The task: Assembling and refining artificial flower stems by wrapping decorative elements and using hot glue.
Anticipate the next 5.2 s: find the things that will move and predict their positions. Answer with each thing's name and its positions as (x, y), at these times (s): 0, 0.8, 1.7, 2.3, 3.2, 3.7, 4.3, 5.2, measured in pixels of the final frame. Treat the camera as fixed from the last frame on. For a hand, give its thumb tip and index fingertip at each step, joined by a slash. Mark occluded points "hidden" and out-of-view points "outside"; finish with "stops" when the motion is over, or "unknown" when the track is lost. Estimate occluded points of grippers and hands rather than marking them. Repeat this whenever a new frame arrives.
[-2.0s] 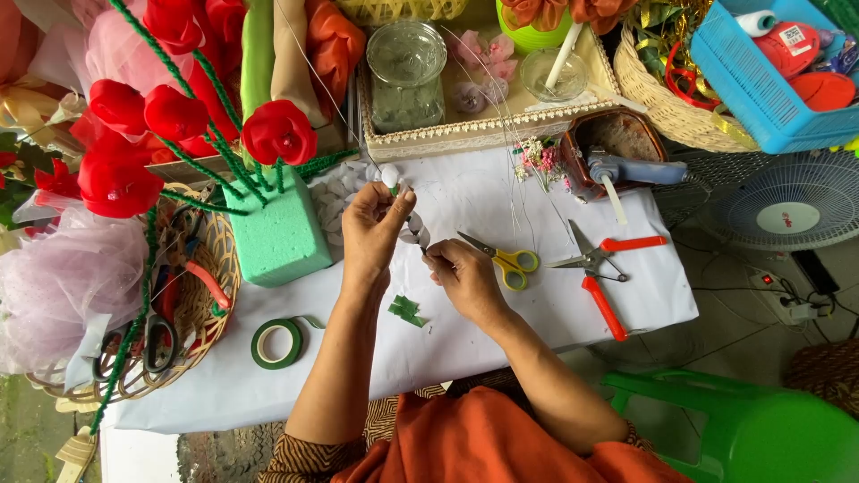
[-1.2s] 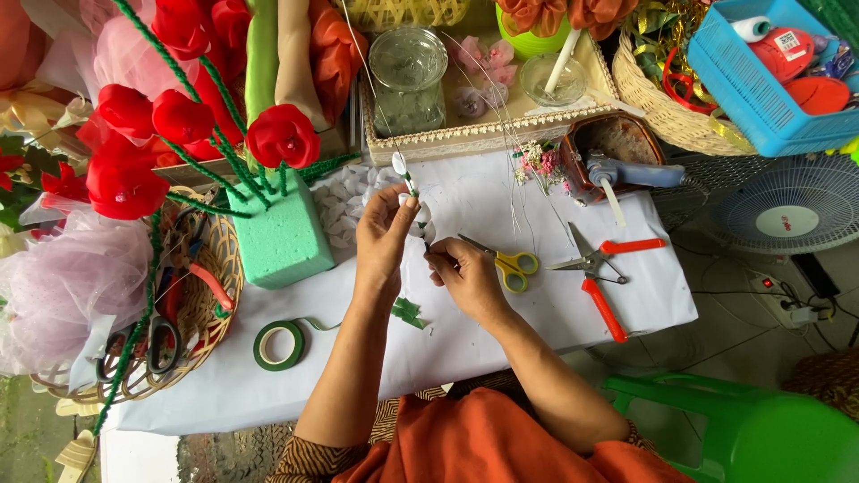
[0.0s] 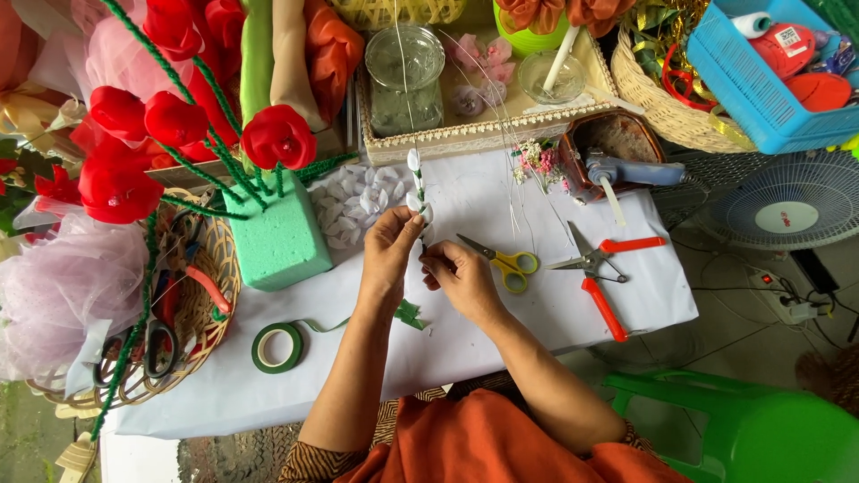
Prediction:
wire stem with white buds: (420, 204) (426, 225) (430, 227) (428, 228) stops
left hand: (418, 217)/(420, 212) (422, 240)/(423, 245) (424, 239)/(426, 242) (423, 239)/(426, 244) (423, 248)/(426, 251) stops
right hand: (424, 259)/(423, 261) (433, 217)/(431, 183) (434, 220)/(447, 201) (434, 217)/(449, 192) (437, 202)/(435, 190) (432, 215)/(431, 205) (426, 216)/(422, 197) (425, 213)/(426, 178)

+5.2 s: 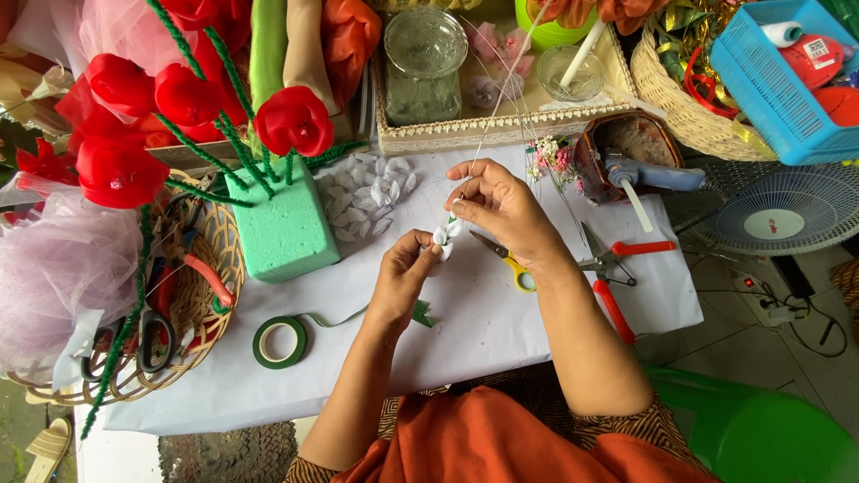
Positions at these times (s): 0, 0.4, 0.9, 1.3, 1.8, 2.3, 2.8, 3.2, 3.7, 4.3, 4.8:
wire stem with white buds: (447, 232) (447, 233) (448, 234) (448, 233) (447, 228) (442, 226) (436, 209) (435, 201) (432, 194) (414, 183) (414, 183)
left hand: (439, 245)/(440, 249) (438, 246)/(440, 248) (440, 246)/(443, 250) (440, 245)/(442, 247) (439, 246)/(441, 248) (437, 243)/(437, 246) (436, 226)/(437, 229) (438, 215)/(438, 219) (437, 211)/(438, 215) (419, 197)/(422, 198) (407, 207)/(395, 193)
right hand: (449, 210)/(450, 174) (445, 209)/(451, 177) (447, 209)/(453, 177) (446, 203)/(455, 178) (458, 205)/(459, 171) (492, 171)/(488, 168) (506, 234)/(503, 265) (464, 277)/(461, 278) (438, 277)/(438, 271) (436, 263)/(436, 260) (434, 255)/(434, 252)

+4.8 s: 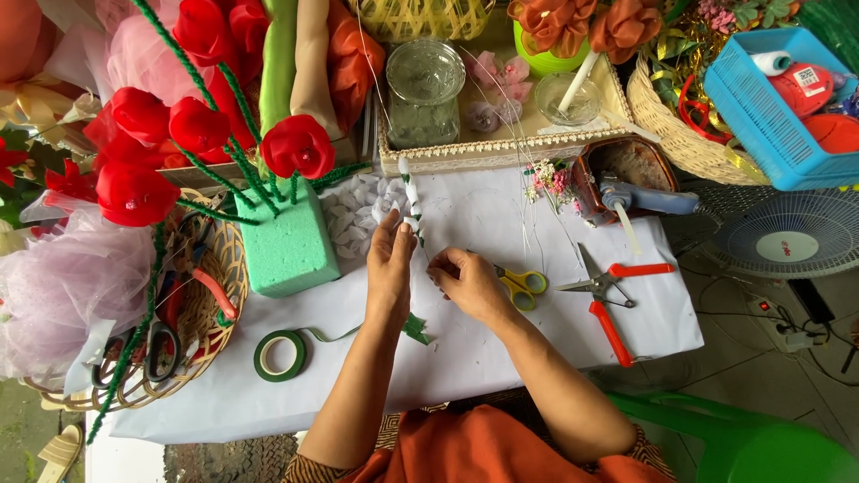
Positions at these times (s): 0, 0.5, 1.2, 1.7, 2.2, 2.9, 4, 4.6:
wire stem with white buds: (412, 204) (414, 203) (416, 200) (415, 194) (415, 193) (413, 187) stops
left hand: (404, 227)/(394, 213) (413, 261)/(401, 239) (412, 228)/(401, 214) (405, 220)/(395, 208) (419, 243)/(407, 230) (408, 212)/(392, 204) (414, 204)/(405, 195) (409, 202)/(401, 187)
right hand: (431, 274)/(431, 271) (430, 262)/(434, 260) (432, 257)/(432, 254) (431, 255)/(432, 252) (432, 250)/(433, 249) (432, 248)/(432, 245) (436, 245)/(430, 244) (439, 246)/(433, 245)

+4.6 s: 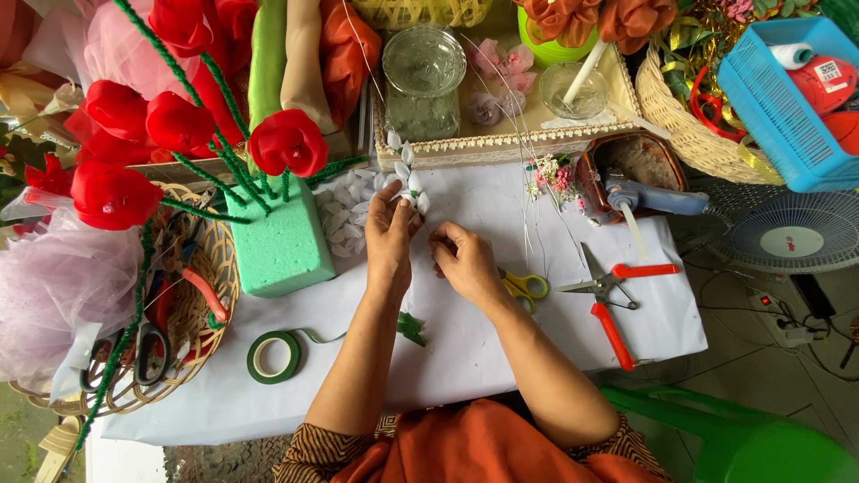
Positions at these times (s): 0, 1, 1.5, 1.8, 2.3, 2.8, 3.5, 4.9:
wire stem with white buds: (409, 181) (409, 187) (412, 187) (410, 186) (413, 179) (415, 173) (417, 181) (423, 245)
left hand: (405, 200)/(397, 184) (395, 162)/(389, 156) (392, 162)/(396, 156) (386, 166)/(379, 154) (383, 209)/(373, 192) (382, 236)/(372, 219) (401, 265)/(394, 247) unknown
right hand: (436, 246)/(430, 245) (435, 243)/(430, 243) (435, 245)/(430, 244) (435, 244)/(432, 244) (435, 242)/(431, 242) (441, 239)/(438, 229) (443, 243)/(442, 240) (457, 305)/(475, 319)

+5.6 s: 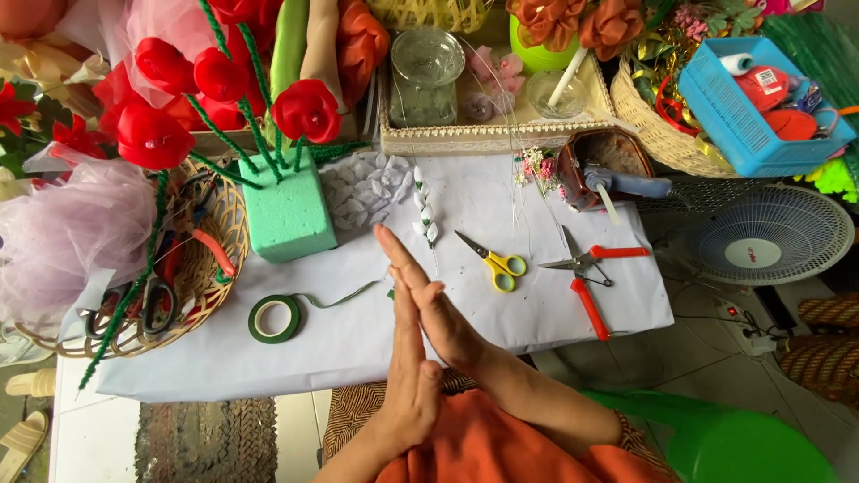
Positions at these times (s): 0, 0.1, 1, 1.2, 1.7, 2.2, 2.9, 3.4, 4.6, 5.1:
wire stem with white buds: (424, 209) (424, 209) (424, 209) (424, 209) (424, 209) (430, 206) (453, 258) (491, 297) (516, 295) (504, 292)
small white fabric bud: hidden hidden hidden hidden hidden hidden (369, 204) (334, 177) (335, 180) (337, 186)
left hand: (430, 367)/(416, 285) (402, 364)/(389, 273) (418, 377)/(385, 278) (221, 388)/(211, 243) (347, 270)/(345, 258) (375, 233)/(375, 226) (364, 205)/(366, 200) (330, 179)/(333, 174) stops
right hand: (437, 301)/(383, 234) (413, 336)/(370, 242) (440, 357)/(371, 235) (381, 459)/(324, 344) (432, 263)/(446, 266) (439, 262)/(445, 263) (485, 313)/(485, 315) (535, 338)/(534, 339) (566, 331)/(565, 330) (564, 335)/(563, 333)

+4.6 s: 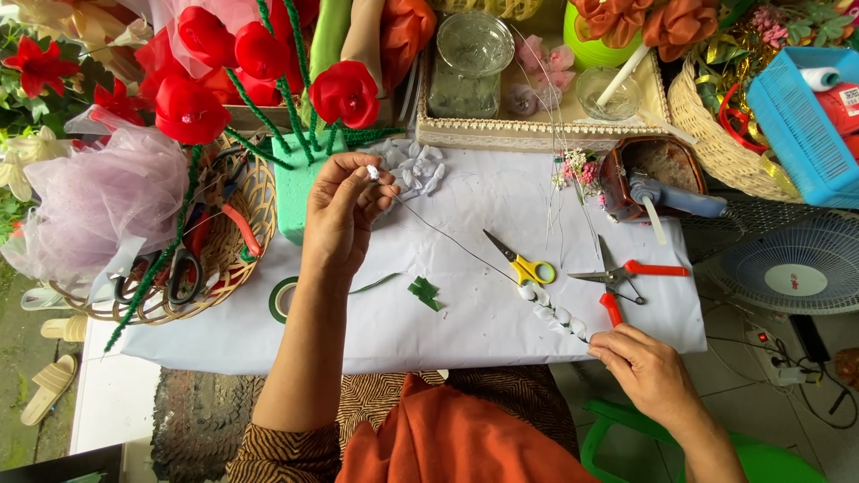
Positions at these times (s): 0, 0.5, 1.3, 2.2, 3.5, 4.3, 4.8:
wire stem with white buds: (548, 310) (527, 306) (546, 300) (576, 297) (502, 210) (499, 186) (513, 192)
small white fabric bud: (372, 172) (373, 178) (376, 177) (416, 175) (461, 176) (460, 159) (493, 159)
left hand: (368, 169)/(374, 163) (365, 172)/(373, 170) (385, 184)/(385, 173) (420, 183)/(416, 178) (461, 180)/(464, 171) (454, 165)/(458, 161) (477, 168)/(481, 158)
right hand: (594, 351)/(593, 349) (590, 354)/(590, 351) (594, 355)/(592, 356) (557, 360)/(555, 361) (474, 296)/(476, 296) (463, 277)/(464, 279) (470, 276)/(472, 278)

